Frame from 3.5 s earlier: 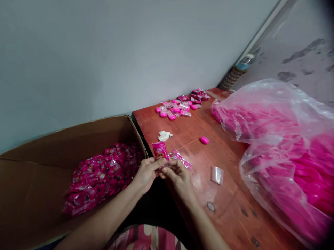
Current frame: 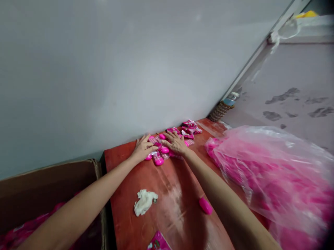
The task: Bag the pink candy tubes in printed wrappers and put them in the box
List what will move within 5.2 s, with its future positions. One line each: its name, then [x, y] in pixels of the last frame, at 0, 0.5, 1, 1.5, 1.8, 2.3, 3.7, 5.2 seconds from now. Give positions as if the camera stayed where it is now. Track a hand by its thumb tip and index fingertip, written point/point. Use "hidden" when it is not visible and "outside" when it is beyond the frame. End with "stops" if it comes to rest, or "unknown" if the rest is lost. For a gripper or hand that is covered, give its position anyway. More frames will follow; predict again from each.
pile of pink candy tubes: [161, 149] [181, 177] [190, 199] stops
pink-capped candy tube: [189, 142] [189, 142] [205, 161] [225, 184] hidden hidden hidden hidden
printed pink wrapper: hidden hidden [168, 170] [147, 231] outside outside outside hidden
left hand: [157, 147]/[156, 149] [179, 181]/[177, 182] [169, 168]/[166, 175] [152, 222]/[151, 223] outside outside unknown
right hand: [162, 141]/[163, 133] [185, 174]/[182, 160] unknown

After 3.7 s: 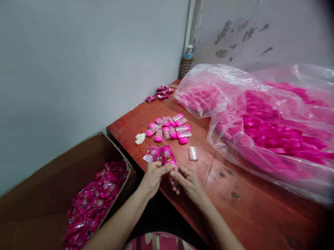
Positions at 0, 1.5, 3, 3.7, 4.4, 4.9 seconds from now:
pink-capped candy tube: [173, 133] [173, 133] [173, 133] [174, 133] [176, 144] [171, 168]
printed pink wrapper: hidden hidden [156, 152] [150, 159] [149, 154] [155, 155]
left hand: [174, 165]/[175, 171] [126, 161]/[130, 155] unknown
right hand: [171, 172]/[171, 177] [172, 168]/[172, 168] [156, 152]/[161, 147] [173, 132]/[166, 131] [168, 144]/[168, 147] [164, 172]/[165, 175]

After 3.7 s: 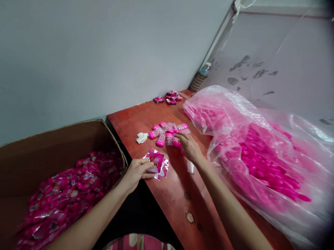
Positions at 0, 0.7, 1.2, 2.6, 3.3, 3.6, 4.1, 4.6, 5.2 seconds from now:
pink-capped candy tube: [177, 142] [179, 153] [169, 176] [171, 178] [163, 176] [145, 163] hidden hidden hidden
printed pink wrapper: [155, 163] [153, 157] [159, 160] [171, 161] [160, 161] [141, 160] hidden hidden hidden
left hand: [155, 162]/[156, 166] [153, 154]/[152, 157] [160, 157]/[159, 159] [174, 169]/[172, 176] [165, 170]/[166, 174] [144, 171]/[150, 171] [143, 140]/[145, 137] [152, 159]/[154, 154] [155, 160]/[158, 155]
right hand: [180, 141]/[173, 138] [177, 154]/[174, 155] [167, 180]/[166, 183] [171, 177]/[168, 182] [169, 182]/[170, 177] [166, 175]/[167, 174] [169, 174]/[169, 179] [168, 172]/[168, 176] [163, 157]/[165, 153]

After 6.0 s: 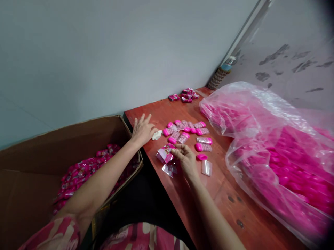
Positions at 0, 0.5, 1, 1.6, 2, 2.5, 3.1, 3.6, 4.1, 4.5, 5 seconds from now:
pink-capped candy tube: [204, 147] [204, 147] [204, 147] [204, 148] [200, 147] [208, 146] [176, 171] [177, 169] [174, 168] [157, 157] hidden
printed pink wrapper: [165, 154] [165, 155] [168, 156] [172, 166] [168, 161] [163, 153] [168, 155] [173, 156] [169, 154] [152, 152] hidden
left hand: [157, 131]/[156, 126] [166, 152]/[164, 153] [169, 157]/[168, 158] [174, 165]/[171, 168] [169, 159]/[169, 160] [162, 150]/[161, 152] [172, 156]/[171, 158] [180, 165]/[178, 170] [177, 162]/[175, 167] [158, 162]/[162, 164] [163, 157]/[165, 151]
right hand: [172, 150]/[175, 147] [172, 152]/[175, 149] [173, 155]/[175, 149] [210, 146]/[208, 147] [200, 148]/[198, 147] [203, 148]/[200, 147] [176, 172]/[175, 173] [175, 173]/[174, 176] [179, 177]/[181, 169] [177, 171]/[180, 169] [184, 167]/[183, 170]

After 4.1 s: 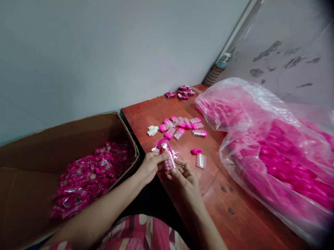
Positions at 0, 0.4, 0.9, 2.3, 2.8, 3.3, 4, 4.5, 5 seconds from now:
pink-capped candy tube: [169, 161] [151, 150] hidden hidden hidden hidden hidden hidden hidden
printed pink wrapper: [164, 147] [147, 145] hidden hidden hidden hidden hidden hidden hidden
pink-capped candy tube: [199, 133] [199, 133] [199, 133] [199, 133] [199, 133] [202, 128] [195, 139] [169, 158] [163, 160]
printed pink wrapper: hidden hidden hidden [165, 150] [166, 156] [161, 148] [152, 145] [153, 145] [155, 146]
left hand: [171, 155]/[169, 160] [153, 154]/[156, 156] [159, 152]/[161, 146] [159, 148]/[164, 145] [167, 155]/[165, 160] [161, 148]/[161, 150] [152, 143]/[152, 144] [151, 142]/[153, 144] [153, 142]/[157, 147]
right hand: [174, 169]/[175, 161] [172, 162]/[174, 161] [178, 159]/[177, 163] [169, 145]/[171, 140] [182, 146]/[180, 144] [196, 130]/[206, 128] [198, 140]/[196, 137] [169, 159]/[169, 159] [161, 160]/[162, 160]

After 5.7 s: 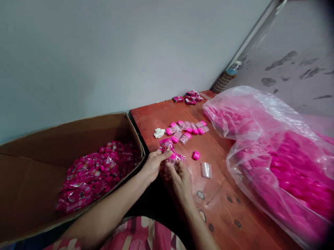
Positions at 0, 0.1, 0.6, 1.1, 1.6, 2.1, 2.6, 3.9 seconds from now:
pink-capped candy tube: [170, 161] [170, 161] [170, 161] [154, 147] hidden hidden hidden hidden
printed pink wrapper: [166, 146] [167, 146] [166, 145] [150, 141] hidden hidden hidden hidden
pink-capped candy tube: [185, 138] [185, 138] [185, 138] [185, 138] [185, 138] [185, 138] [185, 138] [169, 159]
printed pink wrapper: hidden hidden hidden hidden hidden [169, 151] [167, 157] [160, 145]
left hand: [172, 152]/[169, 156] [173, 152]/[170, 158] [173, 153]/[170, 157] [153, 150]/[156, 152] [165, 153]/[166, 148] [165, 152]/[169, 148] [168, 158]/[167, 162] [161, 143]/[163, 148]
right hand: [168, 163]/[169, 164] [169, 163]/[169, 165] [171, 165]/[173, 159] [171, 160]/[174, 159] [177, 158]/[176, 162] [174, 152]/[177, 149] [172, 154]/[174, 150] [167, 158]/[168, 163]

